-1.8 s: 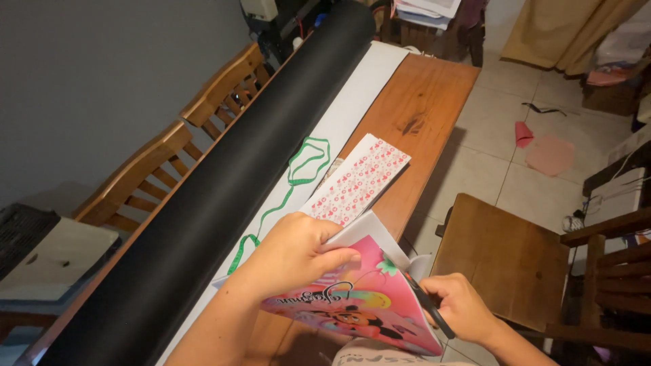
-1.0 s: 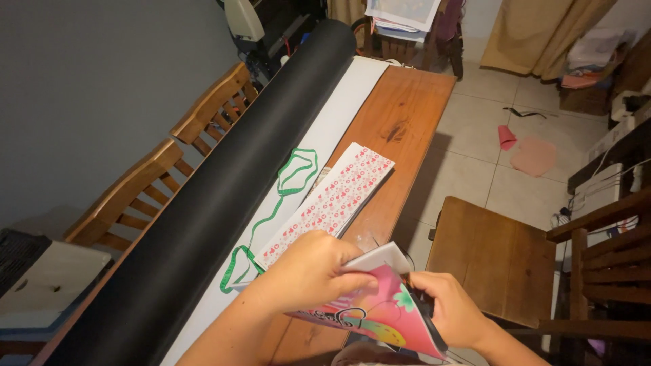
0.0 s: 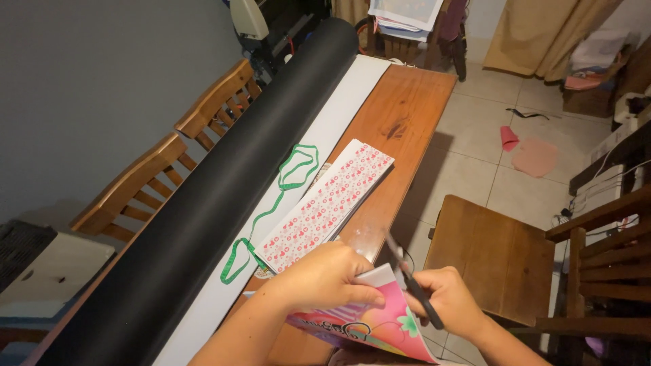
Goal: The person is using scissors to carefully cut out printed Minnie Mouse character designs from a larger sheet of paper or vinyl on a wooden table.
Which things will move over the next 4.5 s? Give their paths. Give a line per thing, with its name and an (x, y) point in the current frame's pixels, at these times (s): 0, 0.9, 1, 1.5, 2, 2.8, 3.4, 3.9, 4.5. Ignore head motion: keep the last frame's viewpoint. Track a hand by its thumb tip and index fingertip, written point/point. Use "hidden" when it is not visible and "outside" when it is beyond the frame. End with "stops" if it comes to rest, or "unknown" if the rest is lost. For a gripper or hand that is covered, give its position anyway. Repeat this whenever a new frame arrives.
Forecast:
black and orange handled scissors: (407, 272) (404, 238) (405, 245) (407, 324) (370, 298) (365, 289) (367, 279) (371, 278) (374, 282)
pink Minnie Mouse print with name: (364, 320) (298, 231) (299, 246) (306, 272) (242, 251) (221, 261) (219, 259) (223, 257) (231, 259)
left hand: (383, 305)/(353, 297) (330, 267)/(328, 253) (326, 277)/(328, 272) (319, 298)/(314, 285) (281, 275)/(269, 249) (266, 278)/(245, 247) (266, 276)/(251, 246) (269, 279)/(253, 252) (274, 286)/(268, 264)
right hand: (399, 295)/(418, 309) (373, 249)/(372, 250) (378, 255)/(380, 260) (402, 343)/(415, 354) (368, 331)/(368, 327) (364, 328)/(362, 319) (357, 313)/(380, 319) (360, 309)/(390, 319) (363, 299)/(389, 312)

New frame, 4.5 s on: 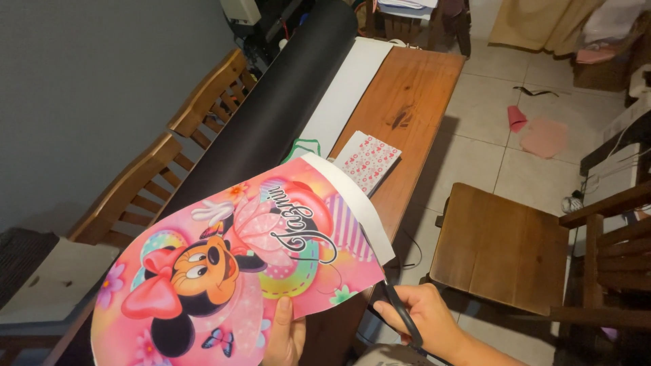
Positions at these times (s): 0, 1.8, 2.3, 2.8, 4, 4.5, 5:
black and orange handled scissors: (388, 287) (397, 280) (399, 276) (384, 258) (441, 270) stops
pink Minnie Mouse print with name: (236, 269) hidden hidden (316, 245) (357, 310) (358, 306) (366, 317)
right hand: (377, 305)/(405, 319) (386, 298)/(385, 302) (372, 300)/(379, 289) (382, 276)/(400, 282) (439, 297)/(474, 294) (453, 297)/(475, 302) (452, 295)/(477, 299)

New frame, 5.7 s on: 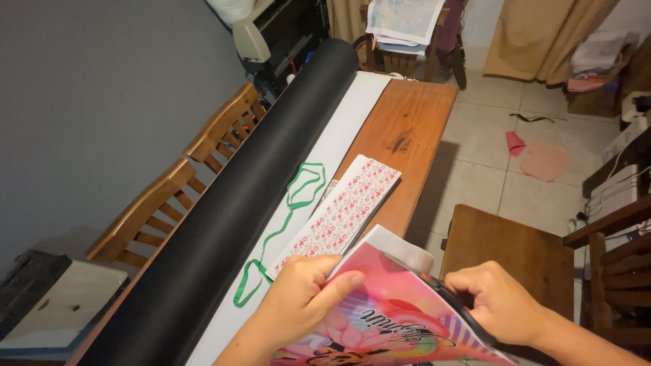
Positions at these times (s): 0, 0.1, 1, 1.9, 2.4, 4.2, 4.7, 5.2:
black and orange handled scissors: (432, 283) (431, 283) (427, 280) (491, 295) (369, 314) outside outside outside
pink Minnie Mouse print with name: (376, 320) (375, 325) (391, 321) (366, 313) (280, 337) hidden hidden hidden
left hand: (359, 274)/(325, 296) (366, 279)/(349, 302) (382, 286)/(350, 304) (346, 358)/(355, 329) (233, 307)/(230, 311) unknown
right hand: (443, 308)/(472, 308) (436, 312)/(464, 311) (439, 305)/(462, 308) (462, 316)/(446, 305) (362, 334)/(363, 333) outside outside outside/(596, 352)

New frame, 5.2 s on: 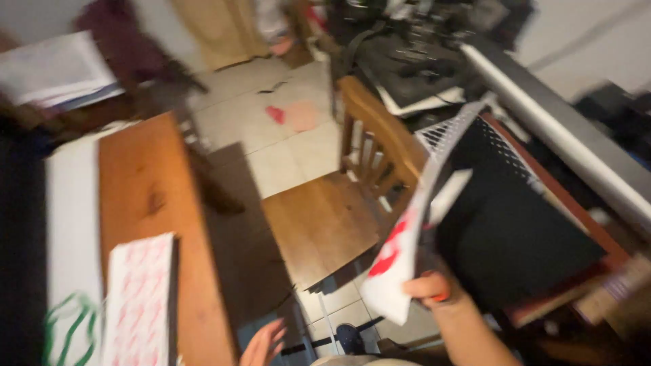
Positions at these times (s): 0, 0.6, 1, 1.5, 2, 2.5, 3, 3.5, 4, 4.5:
black and orange handled scissors: (429, 239) (195, 334) (144, 242) (249, 330) (256, 365) stops
red polka dot and striped Minnie Mouse print: (415, 219) (239, 324) (197, 332) outside outside outside stops
left hand: (269, 330)/(284, 319) (221, 360)/(252, 327) outside outside outside outside outside outside outside outside
right hand: (407, 292)/(392, 263) outside (164, 284)/(176, 274) (250, 348)/(261, 345) outside outside outside outside stops

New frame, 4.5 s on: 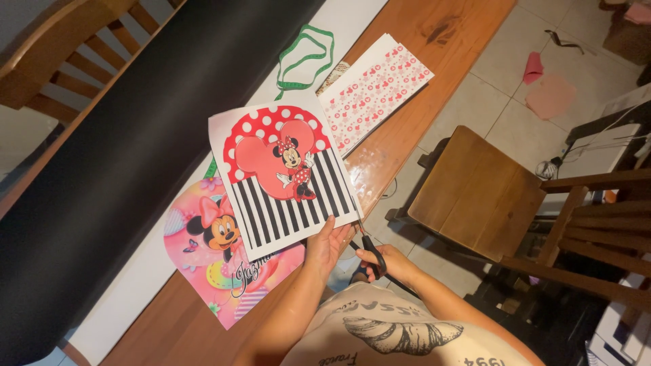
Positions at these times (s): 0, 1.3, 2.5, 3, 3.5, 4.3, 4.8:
left hand: (331, 214)/(334, 210) (333, 215)/(335, 209) (331, 213)/(338, 210) (331, 212)/(339, 211) (332, 213)/(339, 212) (337, 221)/(338, 215) (338, 225)/(341, 219)

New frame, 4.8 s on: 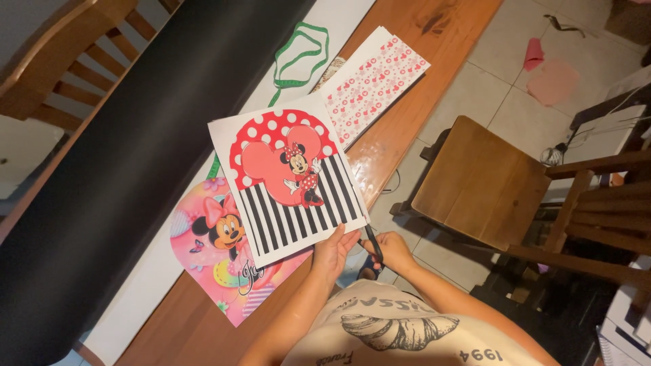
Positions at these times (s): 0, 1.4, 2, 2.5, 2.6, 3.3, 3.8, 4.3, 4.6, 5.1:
black and orange handled scissors: (368, 229) (374, 237) (373, 232) (371, 227) (370, 228) (368, 225) (367, 220) (369, 215) (369, 211) (370, 208)
red polka dot and striped Minnie Mouse print: (288, 179) (294, 192) (296, 193) (297, 197) (298, 197) (300, 204) (303, 208) (309, 212) stops
left hand: (341, 220)/(344, 215) (332, 238)/(337, 235) (334, 241)/(339, 237) (336, 248)/(340, 244) (337, 250)/(341, 246) (335, 261)/(343, 264) (337, 267)/(339, 275) (337, 272)/(341, 280) (337, 272)/(342, 283) (336, 278)/(353, 300)
right hand: (364, 247)/(372, 255) (364, 248)/(371, 257) (362, 243)/(372, 254) (370, 243)/(372, 250) (369, 244)/(371, 250) (363, 235)/(370, 246) (362, 230)/(366, 238) (363, 225)/(362, 231) (364, 227)/(368, 237) (362, 218)/(369, 231)

